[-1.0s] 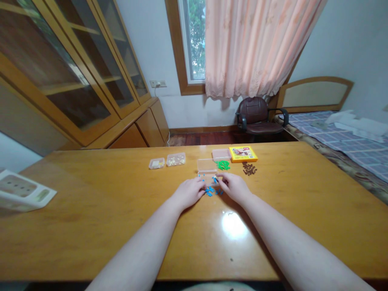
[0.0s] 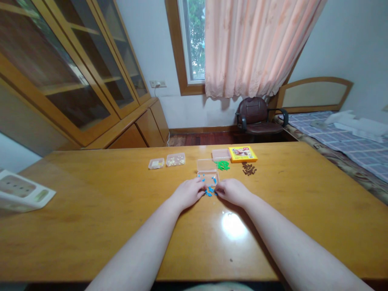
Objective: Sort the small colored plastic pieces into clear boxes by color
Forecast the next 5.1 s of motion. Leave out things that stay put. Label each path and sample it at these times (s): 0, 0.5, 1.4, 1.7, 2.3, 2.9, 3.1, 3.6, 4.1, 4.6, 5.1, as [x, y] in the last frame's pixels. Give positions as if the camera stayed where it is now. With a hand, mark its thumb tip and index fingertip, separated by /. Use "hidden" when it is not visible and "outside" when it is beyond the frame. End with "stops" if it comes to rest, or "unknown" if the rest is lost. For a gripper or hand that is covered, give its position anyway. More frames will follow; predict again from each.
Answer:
left hand: [204, 193]/[206, 192] [204, 193]/[204, 193] [204, 192]/[204, 192] [201, 184]/[203, 181] [204, 191]/[207, 190] [203, 184]/[203, 184] [202, 185]/[203, 183] [205, 195]/[205, 195] [205, 191]/[205, 191] [208, 194]/[208, 192] [207, 196]/[207, 196]
right hand: [218, 192]/[217, 193] [218, 180]/[216, 179] [216, 192]/[216, 194] [215, 192]/[216, 193] [218, 184]/[215, 182] [216, 191]/[214, 192] stops

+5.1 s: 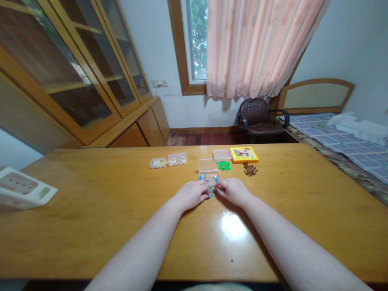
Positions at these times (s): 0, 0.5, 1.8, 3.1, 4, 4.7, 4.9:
left hand: [208, 196]/[208, 196] [207, 196]/[207, 195] [207, 192]/[212, 189] [207, 190]/[209, 188] [206, 196]/[205, 196] [179, 171]/[178, 169] [179, 173]/[178, 171]
right hand: [217, 189]/[217, 191] [218, 191]/[218, 194] [223, 191]/[220, 191] [220, 181]/[218, 181] stops

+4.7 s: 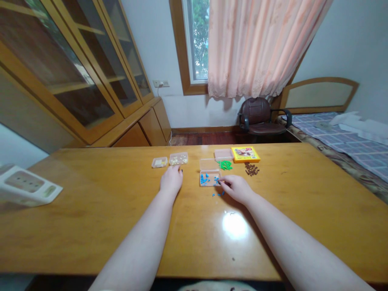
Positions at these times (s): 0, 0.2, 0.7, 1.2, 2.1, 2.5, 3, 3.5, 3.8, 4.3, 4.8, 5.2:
small blue plastic piece: [179, 168] [182, 170] [191, 176] hidden hidden hidden hidden hidden hidden hidden hidden hidden
left hand: [181, 171]/[179, 168] [181, 172]/[179, 170] [190, 176]/[189, 178] [208, 186]/[209, 184] [210, 190]/[210, 190] [211, 193]/[214, 190] [211, 195]/[212, 195] [214, 195]/[213, 195] [211, 187]/[211, 187] [209, 187]/[196, 160] [208, 186]/[197, 160] [210, 188]/[211, 178]
right hand: [221, 183]/[217, 183] [221, 183]/[218, 183] [220, 195]/[218, 195] [219, 192]/[219, 193] [228, 194]/[222, 194] [225, 192]/[223, 193] [222, 180]/[219, 178] [219, 188]/[218, 190] [219, 187]/[218, 189] [220, 181]/[220, 170] [218, 187]/[222, 161] [220, 182]/[215, 178]

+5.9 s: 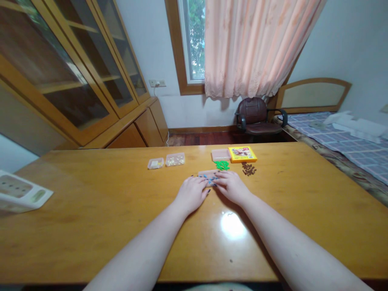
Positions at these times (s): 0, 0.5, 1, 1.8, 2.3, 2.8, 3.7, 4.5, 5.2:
clear hinged plastic box: [209, 178] [208, 176] [208, 175] [196, 158] [195, 155] stops
clear pinkish hinged plastic box: [221, 154] [221, 154] [221, 154] [221, 154] [222, 154] [223, 164] [214, 176] [217, 173] [223, 169]
pile of small green plastic pieces: [222, 166] [222, 166] [222, 166] [222, 166] [222, 166] [226, 173] [218, 189] [217, 190] [223, 192]
left hand: [208, 191]/[210, 184] [208, 191]/[210, 182] [209, 193]/[210, 179] [200, 171]/[196, 159] [221, 165]/[223, 154] [221, 176]/[224, 164] [209, 183]/[207, 165] [207, 172]/[210, 165] [225, 203]/[230, 189]
right hand: [216, 185]/[212, 183] [216, 184]/[211, 181] [216, 185]/[209, 179] [222, 175]/[221, 165] [235, 167]/[240, 157] [233, 166]/[233, 159] [222, 170]/[222, 163] [217, 179]/[219, 169] [223, 172]/[227, 164]

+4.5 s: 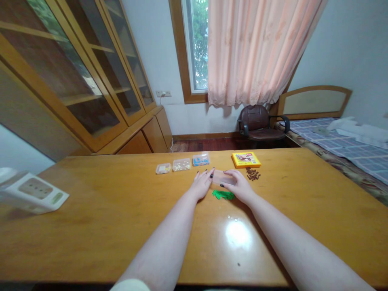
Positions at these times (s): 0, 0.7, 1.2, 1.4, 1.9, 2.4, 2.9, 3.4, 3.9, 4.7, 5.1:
clear pinkish hinged plastic box: [223, 178] [228, 174] [224, 180] [222, 177] [220, 180] [219, 181] [223, 182] [227, 180] [231, 180] [217, 175] [217, 175]
left hand: [212, 177]/[215, 170] [231, 207]/[236, 194] [217, 182]/[218, 181] [215, 176]/[210, 165] [220, 180]/[216, 171] [220, 182]/[216, 171] [221, 186]/[218, 170] [219, 182]/[215, 165] [218, 183]/[223, 173] [216, 184]/[214, 183] [216, 184]/[215, 183]
right hand: [223, 184]/[224, 174] [228, 177]/[232, 169] [222, 185]/[224, 175] [225, 180]/[223, 173] [224, 183]/[219, 179] [224, 183]/[218, 180] [231, 176]/[226, 178] [244, 166]/[238, 169] unknown

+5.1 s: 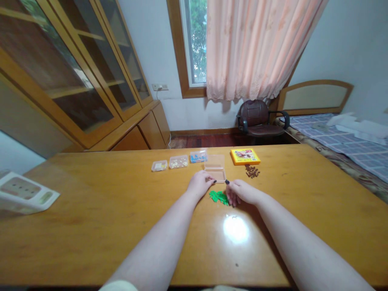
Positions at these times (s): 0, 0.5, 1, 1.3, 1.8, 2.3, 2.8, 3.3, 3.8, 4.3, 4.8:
pile of small green plastic pieces: [219, 197] [216, 194] [212, 189] [217, 189] stops
left hand: [214, 181]/[214, 180] [214, 178]/[214, 180] [210, 176]/[212, 174] [209, 176]/[210, 176] [204, 192]/[204, 188] [205, 190]/[205, 190] [205, 185]/[205, 185] [210, 190]/[207, 188] [206, 189]/[204, 189] stops
right hand: [225, 183]/[230, 199] [219, 191]/[217, 212] [227, 176]/[215, 185] [227, 182]/[228, 186] [230, 190]/[226, 188] [228, 188]/[226, 190] [228, 187]/[227, 190] [227, 178]/[226, 180] [230, 186]/[225, 185] [228, 189]/[226, 189] [227, 181]/[225, 181]

